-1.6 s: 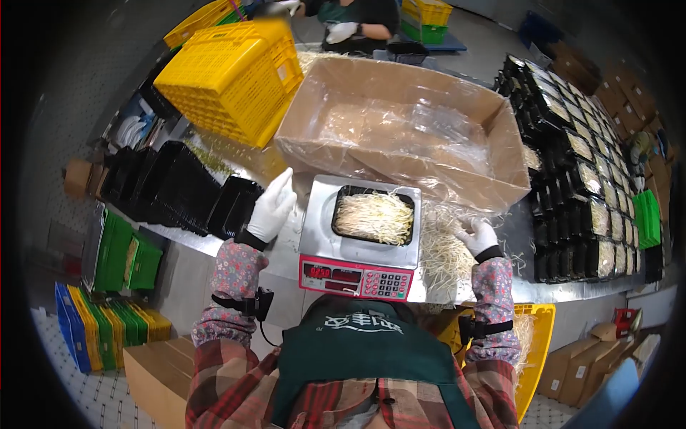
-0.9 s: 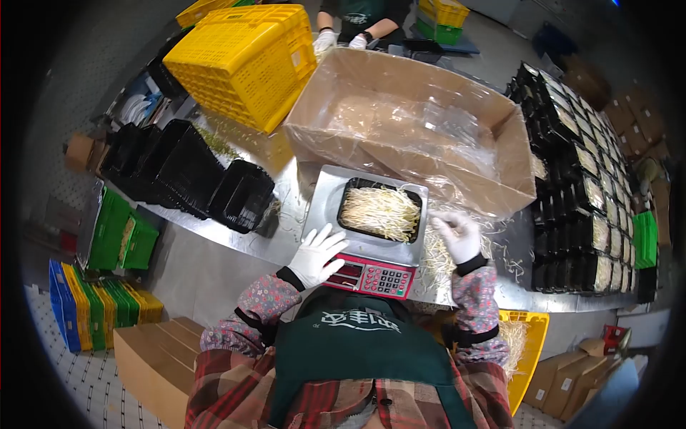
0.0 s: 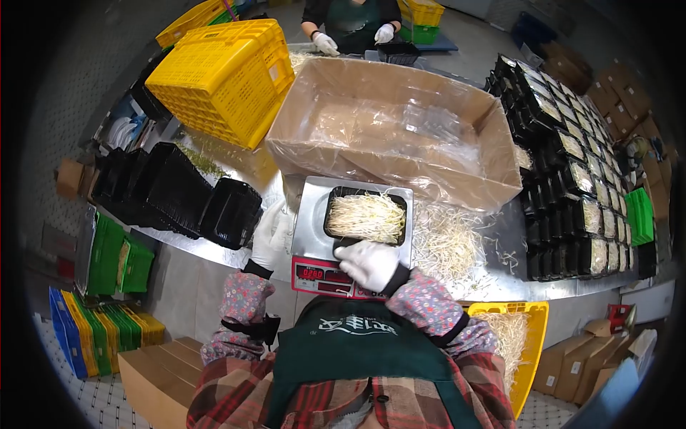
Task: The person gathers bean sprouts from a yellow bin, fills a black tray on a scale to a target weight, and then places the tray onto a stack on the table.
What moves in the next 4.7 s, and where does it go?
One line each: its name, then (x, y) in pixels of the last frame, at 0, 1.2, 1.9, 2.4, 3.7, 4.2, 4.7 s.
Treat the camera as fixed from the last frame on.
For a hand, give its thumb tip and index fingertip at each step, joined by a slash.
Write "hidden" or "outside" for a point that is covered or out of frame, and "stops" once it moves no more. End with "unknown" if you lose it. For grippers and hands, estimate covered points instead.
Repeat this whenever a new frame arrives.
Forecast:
black plastic tray of bean sprouts: (366, 216) (361, 216) (342, 223) (370, 206) (377, 207) (377, 210) (383, 212)
left hand: (285, 220)/(283, 202) (366, 238)/(357, 202) (358, 243)/(353, 207) (375, 221)/(373, 194) (382, 226)/(376, 192) (376, 229)/(373, 196) (372, 222)/(377, 198)
right hand: (346, 268)/(341, 253) (363, 219)/(365, 197) (416, 199)/(420, 185) (363, 216)/(382, 189) (645, 204)/(649, 215) (662, 249)/(657, 277) (660, 239)/(653, 269)

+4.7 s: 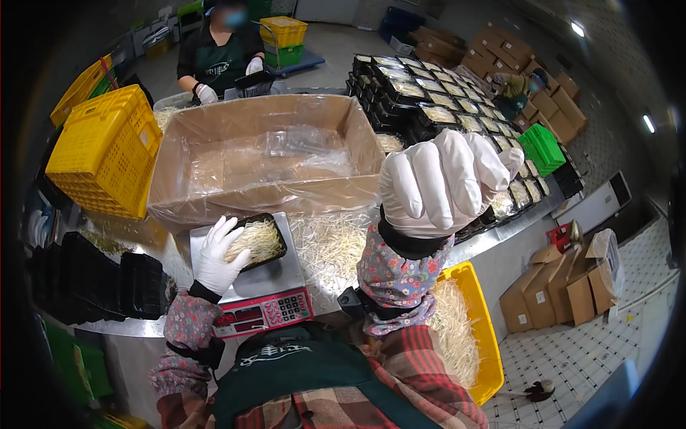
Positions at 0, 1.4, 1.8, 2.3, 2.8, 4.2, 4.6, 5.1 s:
left hand: (244, 254)/(240, 232) (235, 262)/(234, 242) (236, 262)/(232, 243) (234, 265)/(229, 246) (138, 230)/(129, 211) (137, 272)/(138, 254) (216, 283)/(206, 262) (194, 297)/(178, 277)
right hand: (520, 155)/(505, 191) (434, 129)/(413, 129) (522, 186)/(507, 232) (536, 219)/(523, 264) (406, 178)/(387, 210) (352, 180)/(338, 187) (318, 157)/(318, 153) (277, 192)/(275, 160)

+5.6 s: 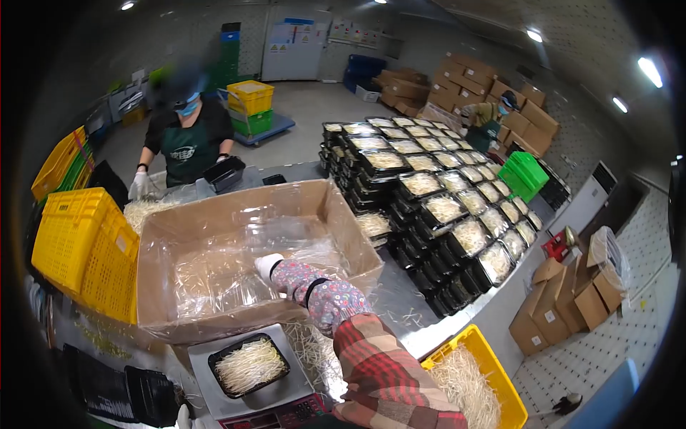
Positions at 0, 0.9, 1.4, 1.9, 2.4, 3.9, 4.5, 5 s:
black plastic tray of bean sprouts: (249, 365) (249, 365) (249, 365) (246, 365) (244, 372) (252, 380) (389, 212) (375, 213)
clear plastic lid: (244, 281) (280, 298) (252, 362) (245, 361) (243, 370) (251, 379) (389, 211) (375, 212)
left hand: (199, 421)/(185, 408) (201, 403)/(181, 378) (228, 368)/(222, 358) (211, 359)/(210, 357) (228, 395)/(228, 393) (275, 401)/(285, 405) (270, 367)/(276, 365) (251, 383)/(256, 381)
right hand: (264, 270)/(262, 265) (311, 291)/(301, 280) (273, 332)/(271, 322) (252, 335)/(259, 337) (277, 369)/(284, 364) (261, 363)/(260, 355) (397, 229)/(399, 229) (374, 221)/(378, 225)

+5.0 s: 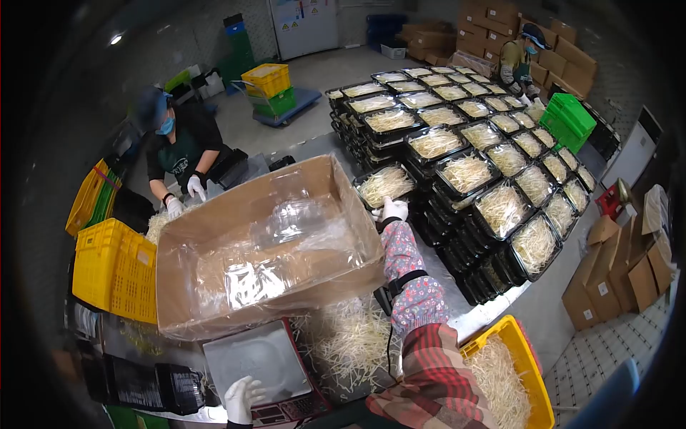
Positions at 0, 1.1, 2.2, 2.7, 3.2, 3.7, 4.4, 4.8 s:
left hand: (241, 382)/(249, 379) (181, 389)/(185, 386) (342, 362)/(347, 359) (423, 424)/(451, 407) (468, 411)/(482, 407) (499, 366)/(502, 341) (489, 385)/(496, 357) outside/(475, 409)
right hand: (384, 195)/(391, 200) (383, 346)/(383, 344) outside outside outside/(494, 420) (512, 381)/(522, 371) (508, 383)/(515, 373) outside/(484, 416)

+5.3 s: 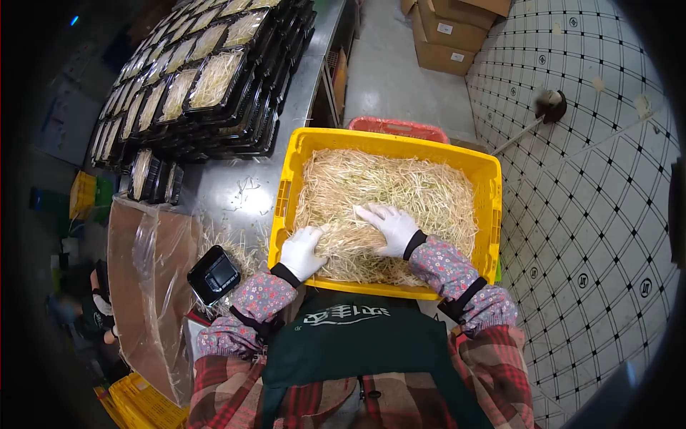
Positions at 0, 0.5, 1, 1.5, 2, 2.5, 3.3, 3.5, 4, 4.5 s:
handful of bean sprouts: (345, 238) (343, 244) (360, 227) (434, 231) (436, 216) (435, 220) (442, 220) (438, 218) (423, 233) (420, 202)
left hand: (326, 258)/(327, 224) (318, 266)/(317, 235) (320, 260)/(318, 236) (404, 257)/(425, 229) (404, 233)/(436, 184) (410, 235)/(419, 203) (407, 242)/(434, 214) (399, 241)/(412, 207) (263, 243)/(249, 228) (201, 290)/(185, 304)
right hand: (378, 248)/(360, 205) (377, 254)/(363, 219) (401, 229)/(398, 202) (438, 224)/(447, 183) (438, 251)/(453, 193) (444, 235)/(449, 204) (446, 224)/(452, 185) (446, 203)/(460, 174) (408, 266)/(423, 210) (428, 228)/(439, 178)

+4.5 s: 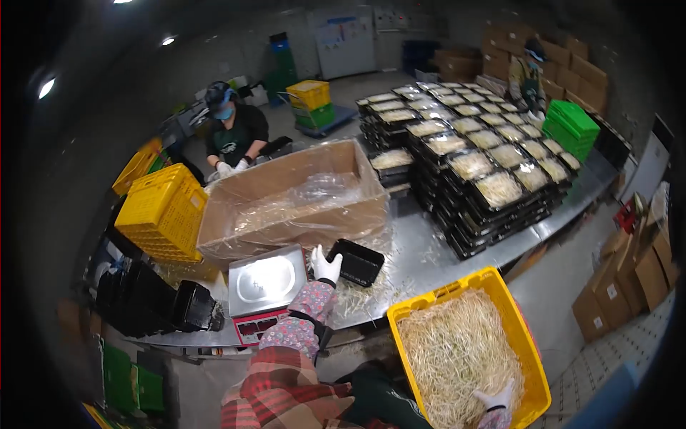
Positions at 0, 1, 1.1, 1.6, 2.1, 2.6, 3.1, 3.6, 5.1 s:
black plastic tray: (355, 263) (375, 245) (365, 242) (265, 262) (256, 266) (257, 264) (251, 263) (247, 262) (246, 263)
handful of bean sprouts: (491, 381) (484, 324) (447, 299) (258, 262) (255, 268) (259, 262) (253, 260) stops
left hand: (340, 256)/(318, 245) (359, 235)/(347, 218) (362, 242)/(349, 217) (251, 264)/(255, 254) (251, 271)/(243, 250) (252, 267)/(247, 254) (249, 267)/(242, 254) (239, 255)/(228, 239) (244, 266)/(240, 252)
right hand: (476, 398)/(515, 380) (474, 349)/(505, 321) (438, 321)/(465, 291) (268, 268)/(262, 246) (257, 284)/(250, 255) (282, 269)/(284, 261) (302, 243)/(305, 236) (301, 267)/(299, 225) (282, 227)/(282, 225)

